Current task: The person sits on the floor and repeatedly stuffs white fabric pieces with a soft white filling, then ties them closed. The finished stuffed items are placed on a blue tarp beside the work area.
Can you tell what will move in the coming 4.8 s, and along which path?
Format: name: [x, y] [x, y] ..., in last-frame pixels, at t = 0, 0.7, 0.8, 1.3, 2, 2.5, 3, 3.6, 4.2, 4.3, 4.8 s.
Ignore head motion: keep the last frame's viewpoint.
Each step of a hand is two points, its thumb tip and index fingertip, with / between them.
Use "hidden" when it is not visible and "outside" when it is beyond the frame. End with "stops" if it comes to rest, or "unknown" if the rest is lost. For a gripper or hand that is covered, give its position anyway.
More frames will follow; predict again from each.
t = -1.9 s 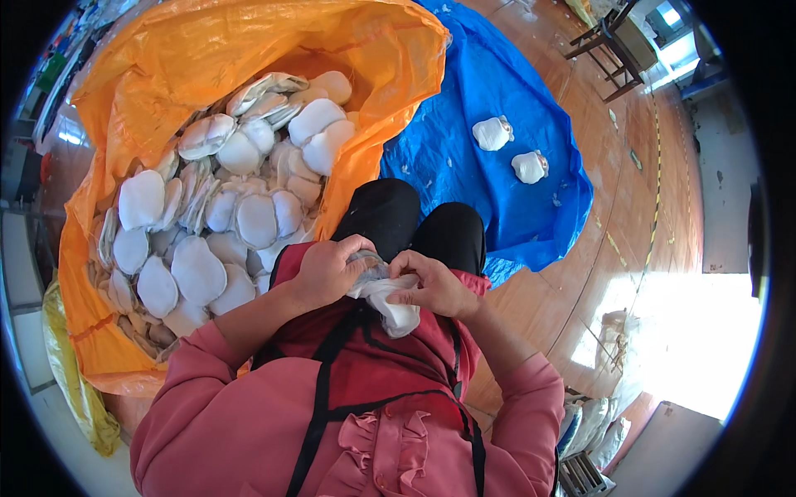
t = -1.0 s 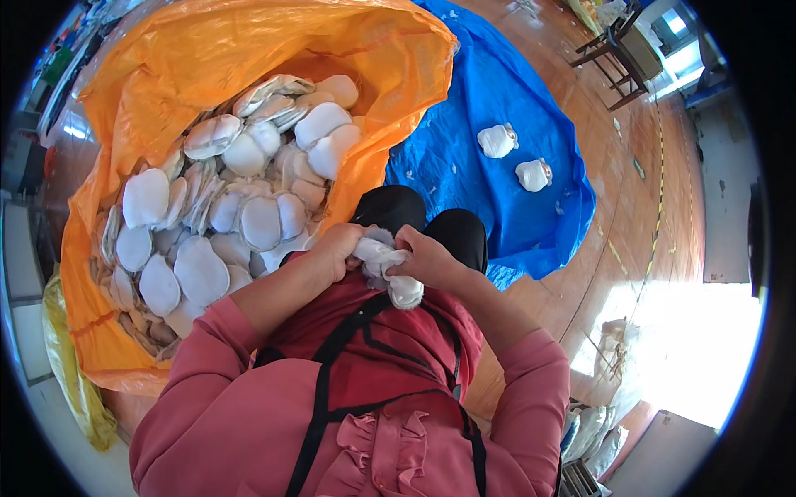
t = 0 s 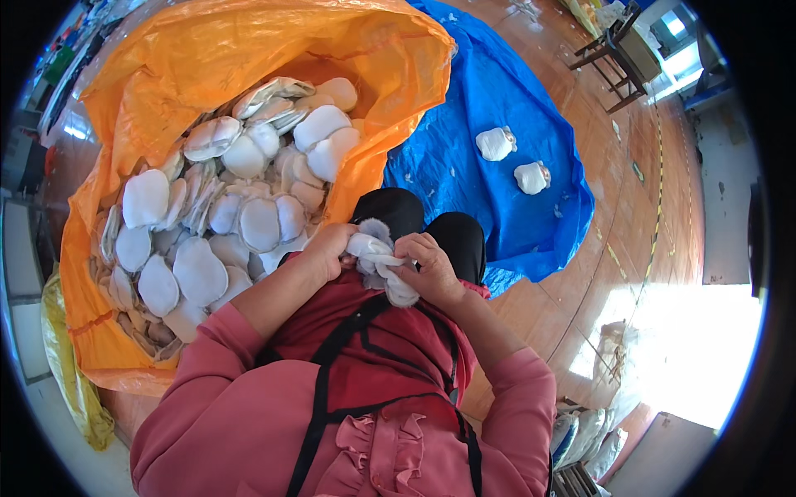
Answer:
white plush toy skin: [381, 261] [379, 258] [375, 256] [372, 270] [375, 260] [378, 259] [365, 282] [352, 267] [352, 264] [352, 263] [355, 252]
left hand: [356, 228]/[363, 235] [364, 230]/[369, 241] [364, 227]/[369, 234] [378, 268]/[384, 251] [378, 232]/[374, 222] [375, 239]/[377, 227] [364, 252]/[364, 239] [356, 218]/[364, 216] [357, 220]/[360, 221] [358, 219]/[361, 219] [350, 220]/[364, 222]
right hand: [389, 273]/[398, 255] [396, 269]/[400, 260] [392, 264]/[397, 258] [383, 277]/[392, 267] [378, 265]/[392, 254] [392, 277]/[392, 269] [385, 297]/[390, 269] [366, 284]/[373, 249] [365, 272]/[377, 260] [365, 269]/[377, 261] [372, 270]/[376, 256]

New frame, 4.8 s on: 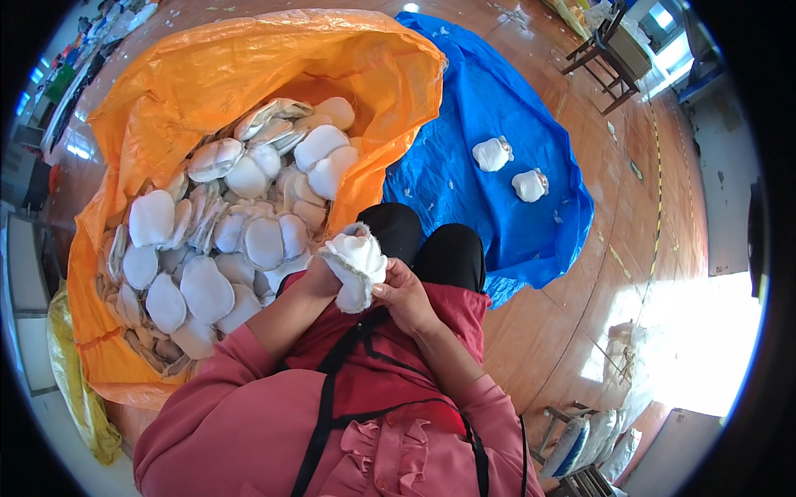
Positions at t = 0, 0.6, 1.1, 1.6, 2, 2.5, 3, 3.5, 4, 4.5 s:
white plush toy skin: [356, 266] [377, 276] [377, 291] [387, 294] [396, 281] [392, 264] [396, 261] [402, 285] [394, 291] [393, 302]
left hand: [350, 236]/[363, 237] [366, 240]/[366, 237] [380, 263]/[376, 243] [383, 258]/[389, 245] [399, 245]/[403, 235] [401, 227]/[390, 216] [400, 225]/[388, 215] [391, 251]/[392, 245] [383, 316]/[402, 256] [389, 303]/[395, 277]
right hand: [372, 283]/[376, 270] [385, 273]/[387, 270] [396, 291]/[390, 284] [394, 302]/[398, 290] [391, 287]/[403, 279] [387, 293]/[407, 284] [398, 291]/[415, 282] [414, 295]/[427, 289] [407, 303]/[416, 289] [408, 314]/[411, 295]

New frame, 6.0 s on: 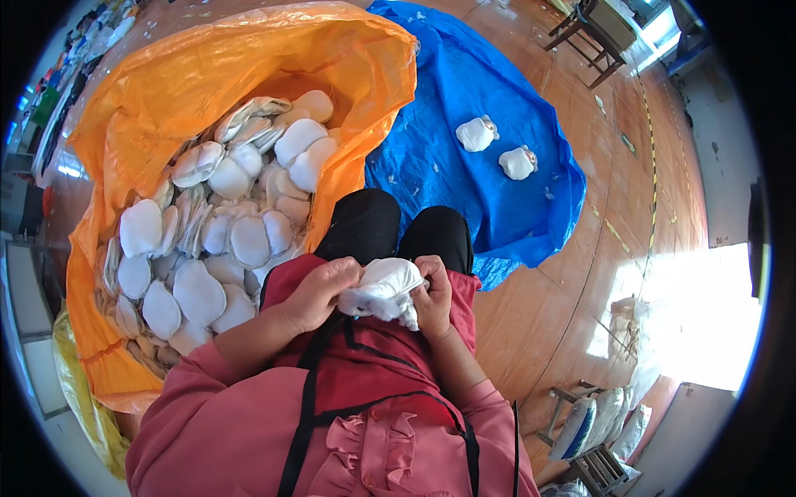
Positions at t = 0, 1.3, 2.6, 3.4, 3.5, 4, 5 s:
white plush toy skin: [383, 291] [370, 308] [371, 302] [370, 290] [375, 291] [390, 284] [384, 263]
left hand: [363, 286]/[355, 283] [371, 278]/[360, 277] [376, 277]/[369, 268] [371, 254]/[365, 253] [377, 261]/[370, 259] [388, 297]/[389, 259] [371, 286]/[367, 243]
right hand: [404, 283]/[416, 277] [399, 313]/[386, 285] [395, 298]/[398, 284] [389, 284]/[400, 283] [396, 279]/[406, 280] [411, 268]/[425, 265] [396, 284]/[397, 276]

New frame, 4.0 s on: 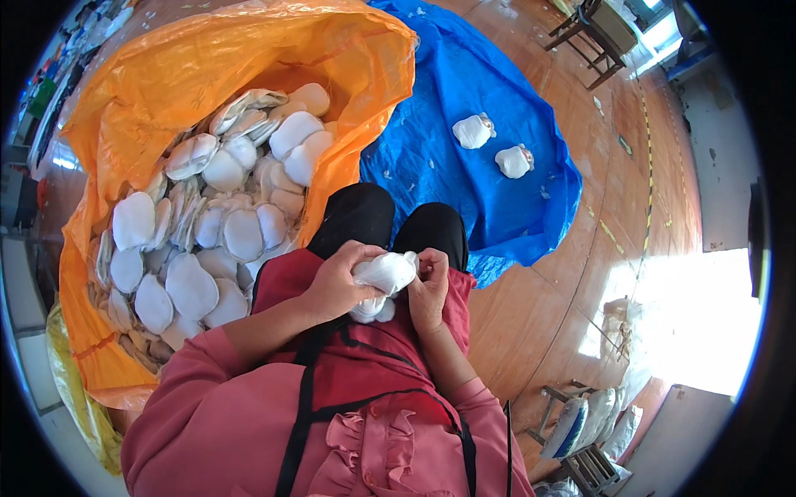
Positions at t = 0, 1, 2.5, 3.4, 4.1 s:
white plush toy skin: [383, 281] [378, 259] [355, 289] [352, 300] [358, 293]
left hand: [381, 294]/[383, 255] [364, 283]/[361, 239] [345, 305]/[348, 293] [356, 337]/[355, 329] [357, 337]/[358, 332]
right hand: [405, 265]/[418, 262] [390, 281]/[390, 272] [377, 292]/[376, 281] [381, 299]/[373, 297] [387, 306]/[381, 287]

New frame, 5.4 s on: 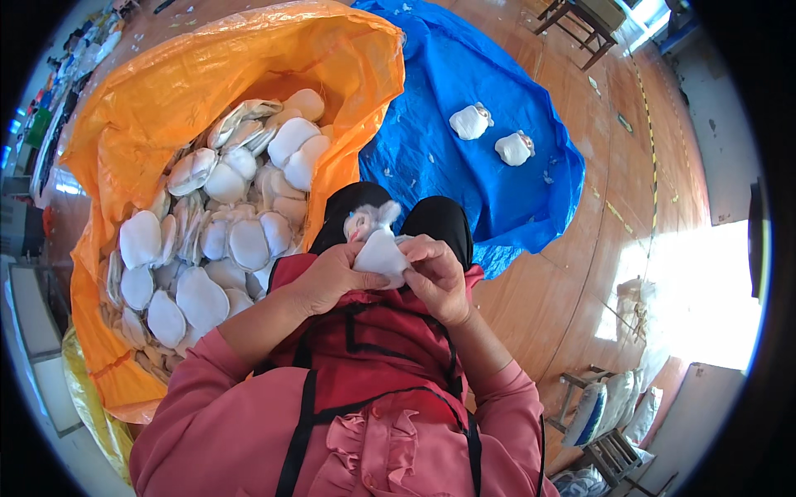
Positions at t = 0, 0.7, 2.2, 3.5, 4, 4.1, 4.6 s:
white plush toy skin: [377, 245] [368, 235] [369, 263] [373, 258] [369, 264] stops
left hand: [387, 283]/[390, 265] [357, 240]/[365, 239] [364, 265]/[360, 243] [370, 251]/[363, 231] [372, 250]/[367, 236] stops
right hand: [407, 275]/[408, 259] [398, 266]/[406, 252] [401, 294]/[398, 292] [402, 275]/[405, 271] [401, 279]/[397, 282] [398, 286]/[396, 288] [394, 282]/[399, 278]

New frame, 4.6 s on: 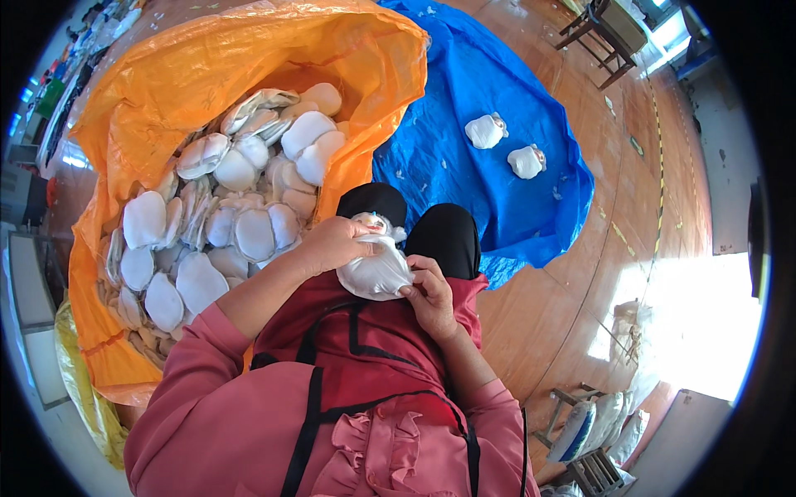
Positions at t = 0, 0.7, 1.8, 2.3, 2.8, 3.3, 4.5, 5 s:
white plush toy skin: [374, 261] [390, 278] [402, 293] [394, 264] [412, 251] [415, 258] [398, 264] [402, 263]
left hand: [379, 251]/[375, 238] [381, 269]/[390, 255] [387, 319]/[400, 304] [391, 289]/[398, 275] [428, 277]/[425, 259] [422, 277]/[432, 263] [391, 271]/[412, 265] [395, 265]/[407, 271]
right hand: [400, 286]/[406, 282] [420, 267]/[416, 273] [427, 251]/[413, 259] [430, 238]/[416, 246] [440, 242]/[430, 251] [453, 239]/[440, 243] [419, 251]/[413, 259] [422, 250]/[415, 253]

